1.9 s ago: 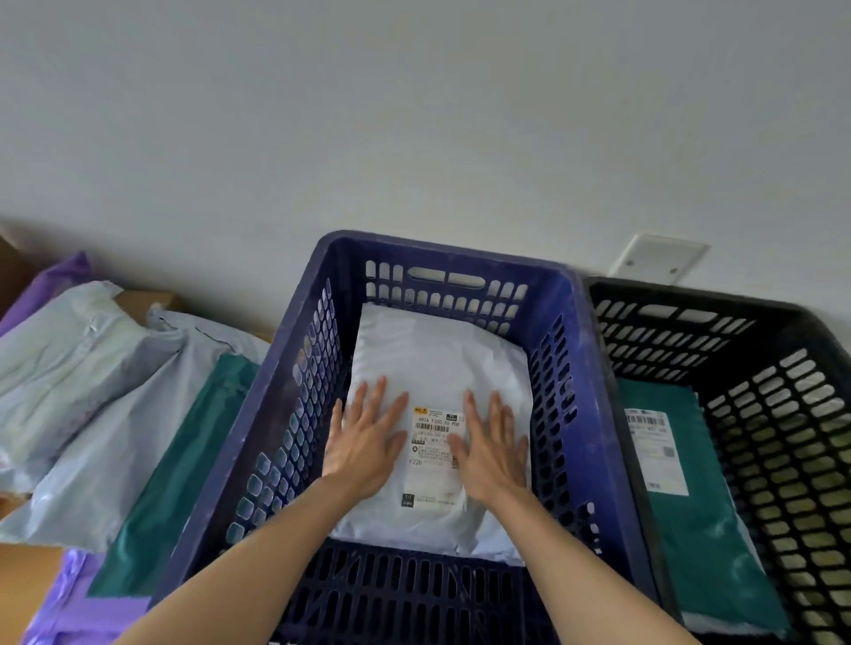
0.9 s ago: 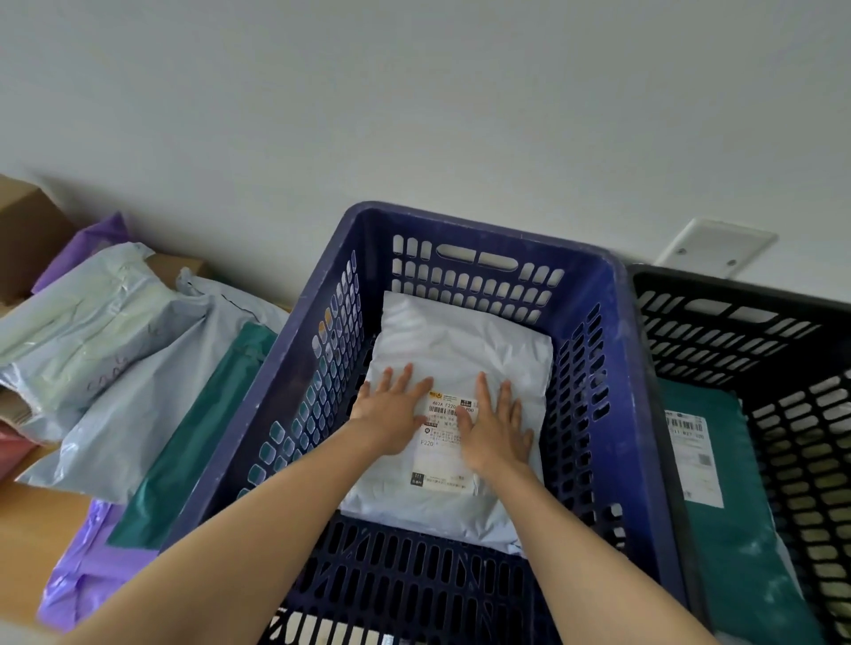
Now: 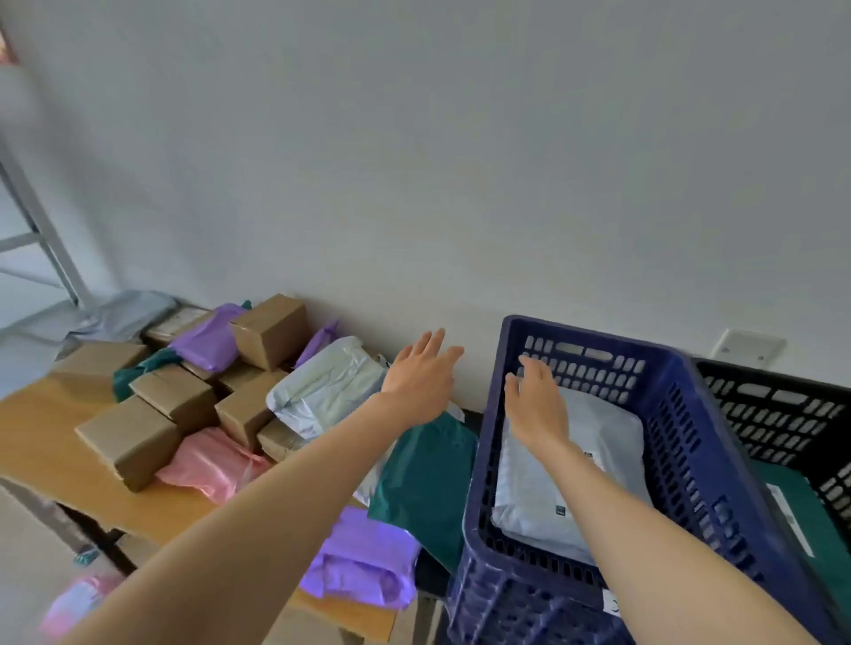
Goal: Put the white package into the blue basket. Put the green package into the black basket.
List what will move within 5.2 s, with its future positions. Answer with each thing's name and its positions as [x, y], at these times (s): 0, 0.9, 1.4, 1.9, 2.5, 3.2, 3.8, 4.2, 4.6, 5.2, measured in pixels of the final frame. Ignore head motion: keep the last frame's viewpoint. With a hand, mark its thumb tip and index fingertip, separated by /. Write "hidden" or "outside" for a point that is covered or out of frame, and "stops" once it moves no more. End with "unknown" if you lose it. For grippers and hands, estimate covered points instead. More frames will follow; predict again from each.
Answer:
green mailer package: [428, 481] [428, 481] [428, 481] [428, 481] [421, 430] [425, 378] [437, 348] [403, 312] [384, 289] [448, 332]
left hand: [445, 367]/[459, 335] [281, 406]/[291, 375] [341, 410]/[358, 393] [367, 413]/[385, 402] [378, 407]/[397, 399] [407, 387]/[413, 380] [406, 351]/[415, 343] [376, 306]/[383, 288] [356, 283]/[366, 262] [414, 312]/[427, 288]
right hand: [514, 372]/[523, 354] [371, 410]/[383, 392] [396, 440]/[413, 425] [379, 453]/[414, 445] [416, 434]/[423, 436] [453, 347]/[450, 348] [461, 324]/[468, 315] [425, 330]/[455, 295] [406, 317]/[437, 281] [471, 376]/[509, 334]

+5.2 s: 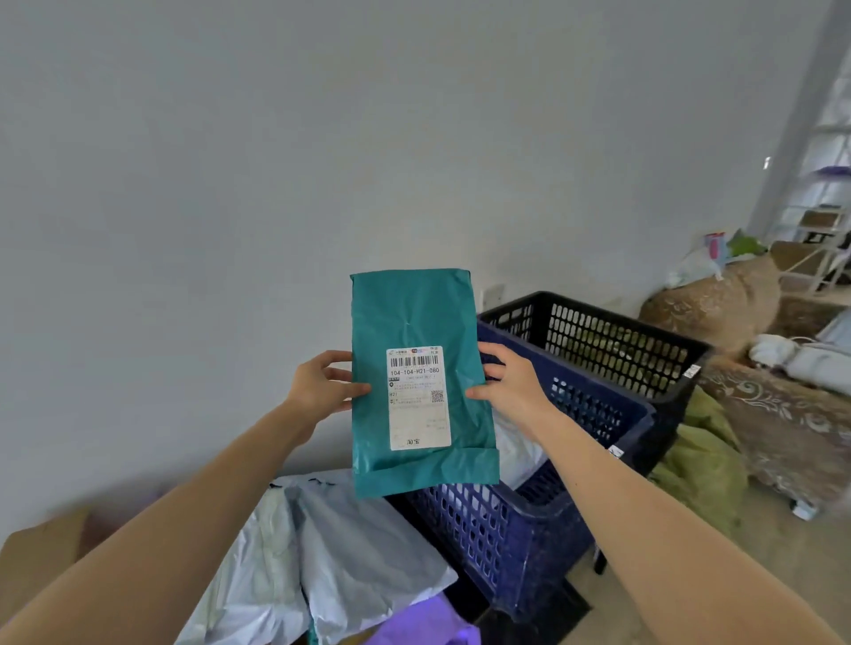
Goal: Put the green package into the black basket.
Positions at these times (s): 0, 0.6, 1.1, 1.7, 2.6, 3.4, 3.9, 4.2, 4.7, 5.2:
green mailer package: [420, 382] [634, 382] [688, 332] [628, 309] [569, 364] [558, 383] [562, 382] stops
left hand: [368, 387]/[358, 361] [571, 387]/[555, 362] [631, 336]/[612, 317] [585, 321]/[574, 306] [546, 369]/[523, 373] [545, 387]/[521, 384] [565, 394]/[544, 381] [564, 403]/[542, 388] [555, 370]/[535, 359] [552, 320]/[536, 312]
right hand: [469, 399]/[470, 351] [676, 392]/[667, 349] [715, 345]/[707, 309] [649, 318]/[638, 296] [577, 373]/[560, 362] [561, 388]/[548, 386] [564, 388]/[546, 375] [571, 395]/[551, 377] [566, 363]/[551, 352] [560, 314]/[547, 306]

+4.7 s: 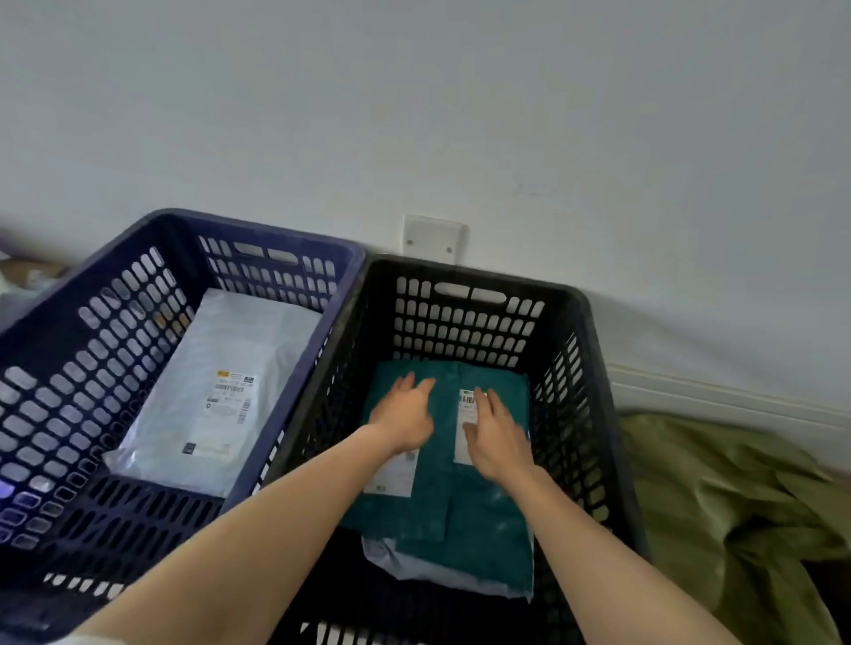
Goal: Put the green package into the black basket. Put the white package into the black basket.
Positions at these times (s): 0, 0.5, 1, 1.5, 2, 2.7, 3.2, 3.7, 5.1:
left hand: [422, 408]/[429, 370] [319, 321]/[338, 287] outside outside outside outside outside outside outside
right hand: [468, 417]/[478, 382] [388, 326]/[404, 294] outside/[37, 320] outside outside outside outside outside outside

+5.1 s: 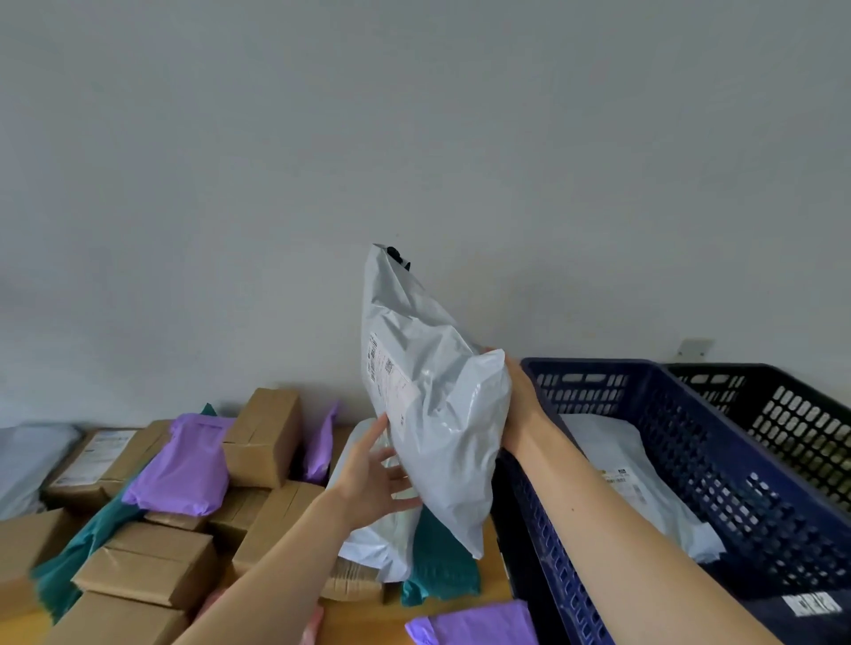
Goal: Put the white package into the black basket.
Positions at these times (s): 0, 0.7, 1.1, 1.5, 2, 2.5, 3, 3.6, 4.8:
large white mailer package: [432, 399] [388, 386] [350, 411] [287, 420] [292, 436] [485, 497] outside outside outside
left hand: [395, 416]/[421, 447] [328, 417]/[321, 409] [288, 416]/[266, 394] [218, 420]/[195, 388] [227, 429]/[210, 391] [391, 497]/[374, 437] outside/[725, 618] outside outside/[811, 401]
right hand: [478, 360]/[473, 361] [451, 361]/[445, 346] [398, 391]/[417, 367] [352, 431]/[383, 371] [358, 445]/[387, 386] [593, 540]/[621, 462] outside outside outside

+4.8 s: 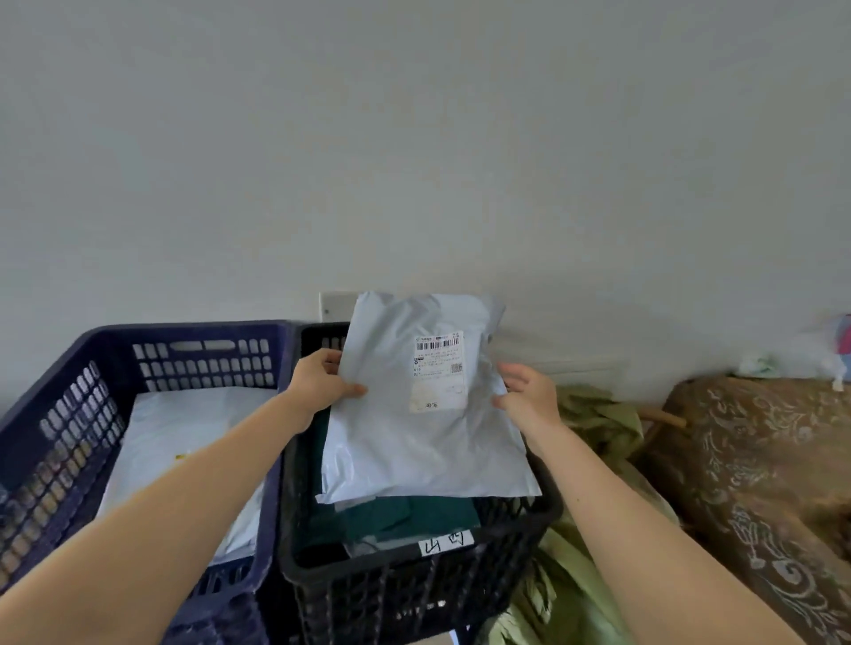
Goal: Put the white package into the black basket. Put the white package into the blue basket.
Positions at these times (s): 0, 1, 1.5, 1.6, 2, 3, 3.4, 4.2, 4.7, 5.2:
large white mailer package: [423, 399] [393, 445] [394, 442] [395, 442] [395, 446] stops
left hand: [368, 391]/[349, 362] [349, 438]/[312, 418] [371, 424]/[329, 415] [374, 417]/[342, 394] [388, 428]/[377, 405] [388, 434]/[376, 417] [379, 421]/[369, 407] [278, 441]/[268, 419] outside outside
right hand: [495, 400]/[499, 371] [430, 420]/[430, 416] [417, 402]/[424, 385] [401, 414]/[402, 391] [401, 428]/[408, 404] [403, 428]/[407, 406] [400, 413]/[405, 395] [333, 416]/[339, 390] [129, 492]/[143, 452] outside

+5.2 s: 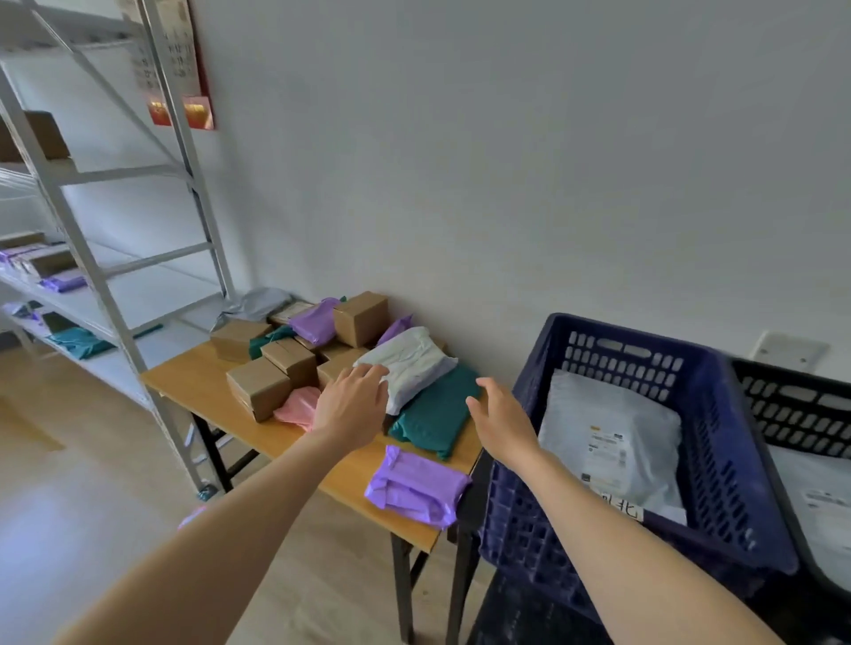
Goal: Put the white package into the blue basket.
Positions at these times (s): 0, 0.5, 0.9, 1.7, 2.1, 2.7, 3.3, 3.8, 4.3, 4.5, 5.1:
small crumpled white package: [407, 364] [407, 364] [407, 364] [404, 370] [396, 368] [384, 339] [382, 310] [368, 289] [368, 266] [364, 258] [365, 272]
left hand: [384, 376]/[386, 366] [337, 386]/[347, 378] [353, 373]/[363, 365] [379, 383]/[387, 368] [356, 385]/[378, 355] [343, 348]/[359, 326] [344, 324]/[352, 301] [328, 285]/[340, 279] [329, 271]/[342, 274] [334, 268]/[346, 272] [310, 268]/[319, 278]
right hand: [471, 393]/[477, 376] [418, 402]/[428, 389] [417, 387]/[426, 381] [408, 375]/[425, 386] [400, 362]/[411, 379] [391, 326]/[399, 343] [395, 301]/[399, 308] [381, 293]/[404, 290] [362, 277]/[401, 292] [342, 275]/[354, 281] [351, 286]/[374, 283]

